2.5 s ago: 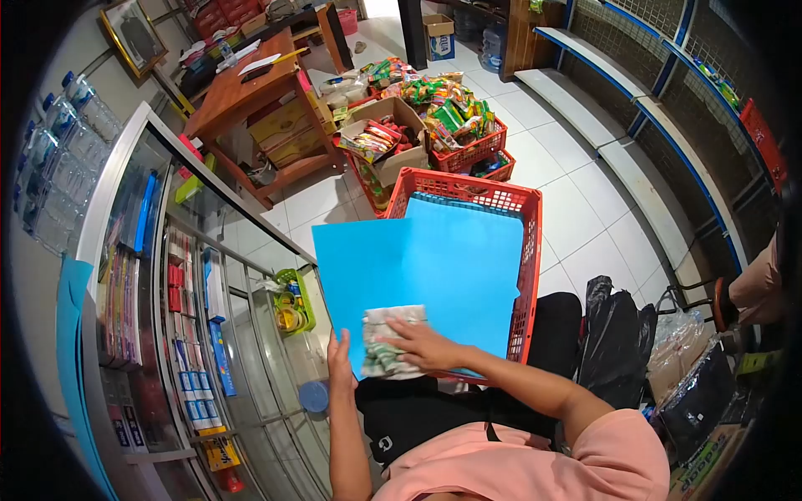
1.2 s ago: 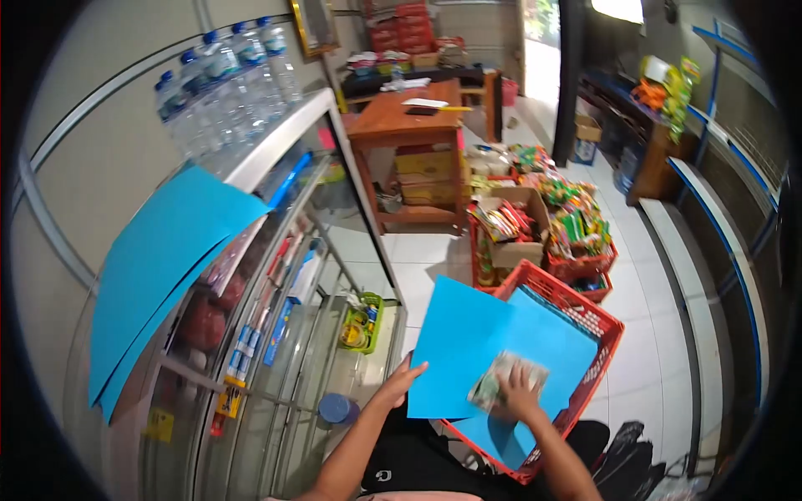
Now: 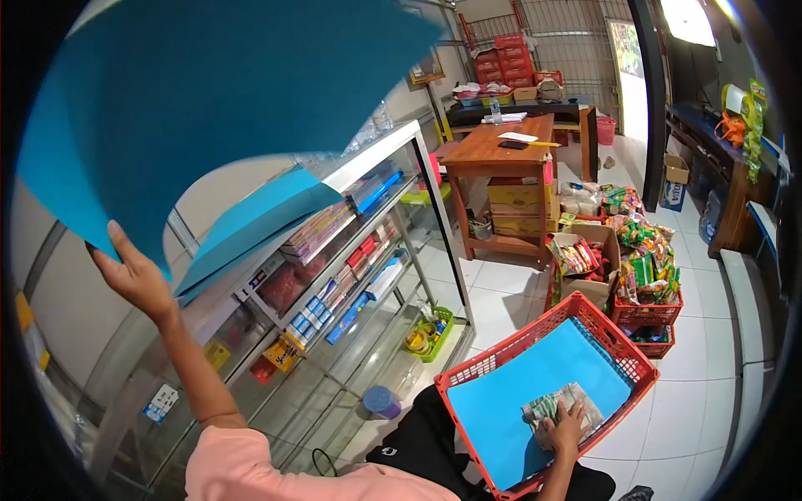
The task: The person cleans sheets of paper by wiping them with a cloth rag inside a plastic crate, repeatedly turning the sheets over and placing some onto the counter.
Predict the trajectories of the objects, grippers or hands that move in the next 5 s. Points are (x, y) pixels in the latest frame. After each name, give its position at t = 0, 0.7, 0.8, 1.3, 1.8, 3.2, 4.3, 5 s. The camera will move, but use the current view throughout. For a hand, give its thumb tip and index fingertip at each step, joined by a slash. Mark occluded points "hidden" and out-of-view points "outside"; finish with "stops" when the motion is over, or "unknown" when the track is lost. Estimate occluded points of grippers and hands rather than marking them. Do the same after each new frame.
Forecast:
blue paper sheet: (200, 106) (267, 214) (272, 213) (297, 194) stops
white and green cloth rag: (561, 415) (562, 415) (562, 415) (537, 415) (576, 408) hidden (571, 413) (537, 417)
left hand: (112, 233)/(101, 220) (209, 254)/(221, 232) (221, 258)/(231, 242) (368, 343)/(383, 333) (483, 400)/(478, 378) (474, 387)/(474, 370) (457, 387)/(456, 381) (460, 381)/(452, 384)

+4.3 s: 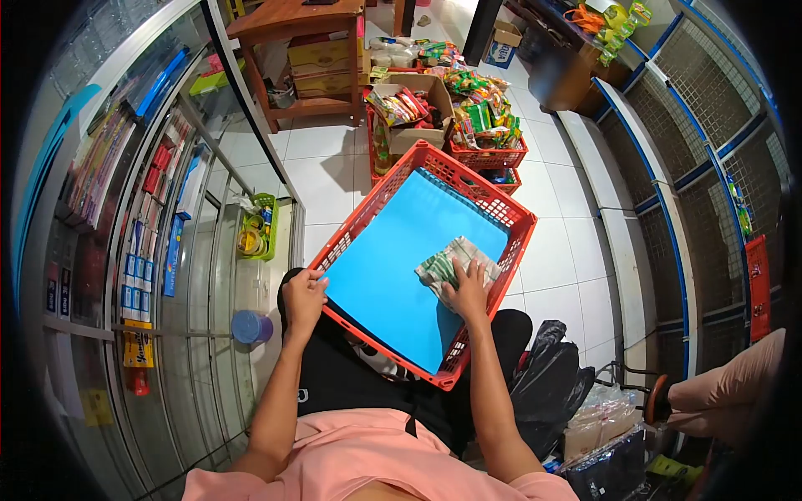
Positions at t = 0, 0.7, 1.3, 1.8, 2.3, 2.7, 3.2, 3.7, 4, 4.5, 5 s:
white and green cloth rag: (457, 271) (424, 285) (395, 297) (453, 252) (378, 281) (435, 236) (402, 225) (458, 222) (467, 255) (447, 247) (390, 277)
left hand: (327, 286)/(322, 279) (328, 279)/(320, 286) (336, 282)/(331, 280) (334, 276)/(331, 282) (338, 284)/(331, 288) (334, 283)/(334, 269) (337, 282)/(341, 263) (336, 283)/(341, 266) stops

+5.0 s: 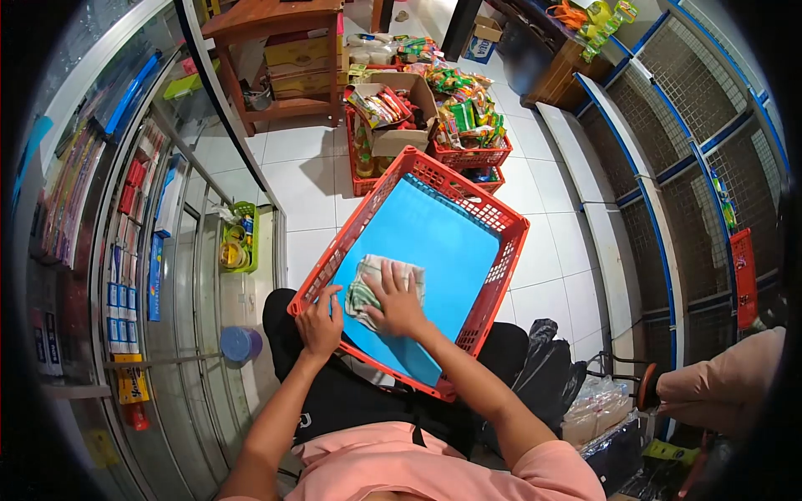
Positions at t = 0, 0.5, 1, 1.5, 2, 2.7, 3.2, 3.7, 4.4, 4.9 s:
white and green cloth rag: (385, 291) (449, 280) (438, 269) (376, 273) (459, 265) (396, 246) (373, 318) (427, 270) (395, 245) (405, 211)
left hand: (332, 303)/(336, 289) (332, 298)/(323, 277) (332, 301)/(326, 277) (331, 301)/(326, 277) (330, 302)/(324, 271) (327, 298)/(319, 270) (338, 299)/(322, 271) (334, 297)/(321, 269) (333, 298)/(321, 274) (333, 302)/(321, 278)
right hand: (369, 305)/(371, 271) (428, 284)/(447, 257) (419, 277)/(436, 250) (361, 287)/(362, 256) (446, 266)/(461, 243) (378, 261)/(381, 232) (364, 340)/(353, 310) (407, 279)/(418, 255) (383, 259)/(385, 232) (389, 220)/(397, 196)

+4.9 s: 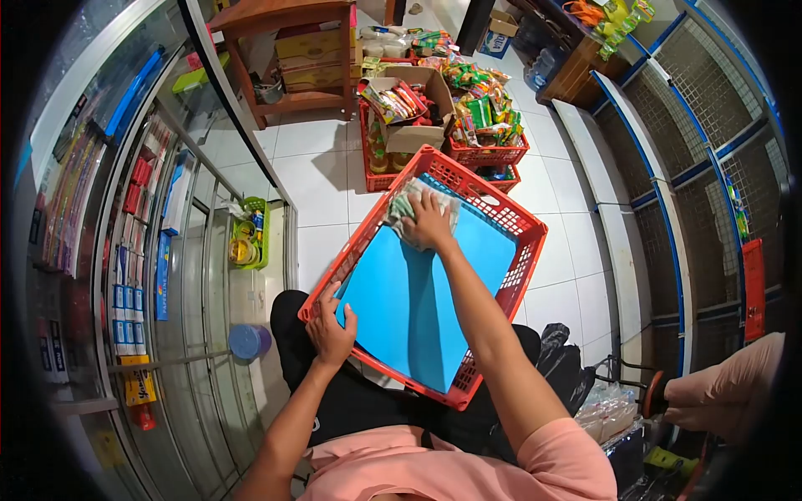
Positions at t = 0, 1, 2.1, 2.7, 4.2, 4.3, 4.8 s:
white and green cloth rag: (421, 212) (439, 340) (385, 273) (449, 317) (442, 221) (436, 226) (427, 205)
right hand: (404, 221)/(412, 197) (427, 353)/(436, 320) (374, 288)/(374, 260) (447, 340)/(433, 314) (414, 230)/(428, 207) (413, 234)/(427, 210) (407, 214)/(418, 191)

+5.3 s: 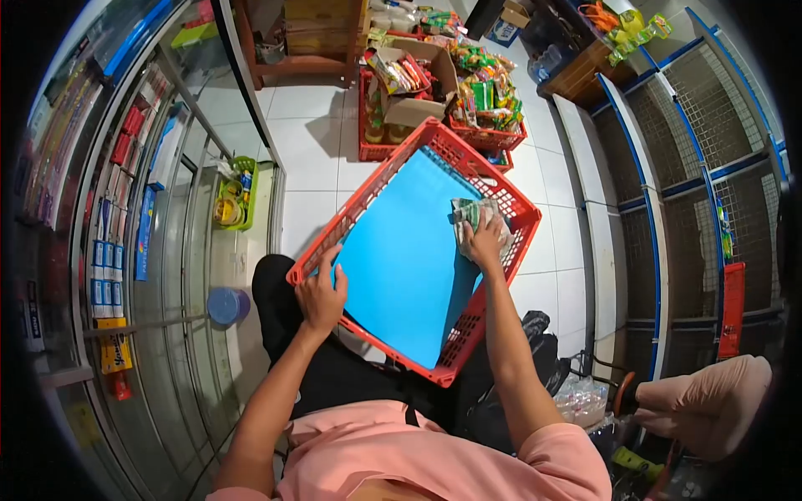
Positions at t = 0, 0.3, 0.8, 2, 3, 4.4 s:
white and green cloth rag: (481, 227) (451, 284) (411, 322) (429, 252) (399, 268) (478, 220)
right hand: (462, 231)/(482, 216) (436, 299)/(444, 269) (409, 328)/(401, 312) (404, 264)/(423, 238) (384, 287)/(384, 257) (454, 220)/(470, 200)

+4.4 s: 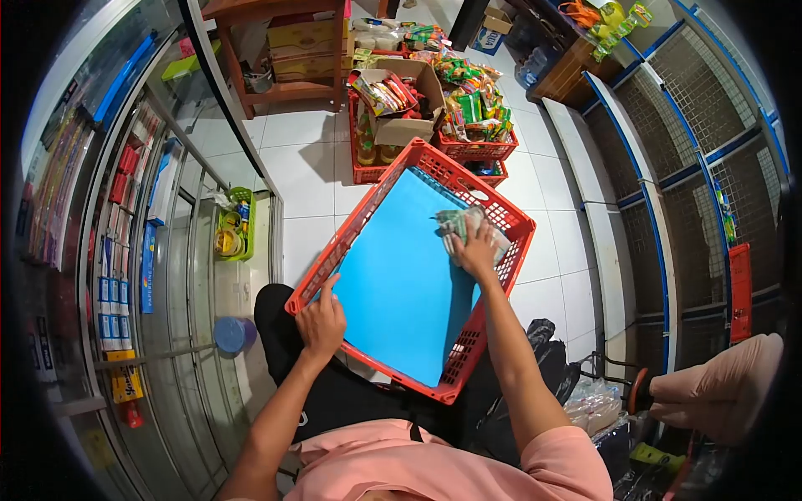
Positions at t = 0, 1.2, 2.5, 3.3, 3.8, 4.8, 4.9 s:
white and green cloth rag: (472, 235) (427, 253) hidden (373, 299) (444, 218) (407, 328) (400, 301)
right hand: (448, 238)/(463, 216) (416, 262)/(417, 241) unknown

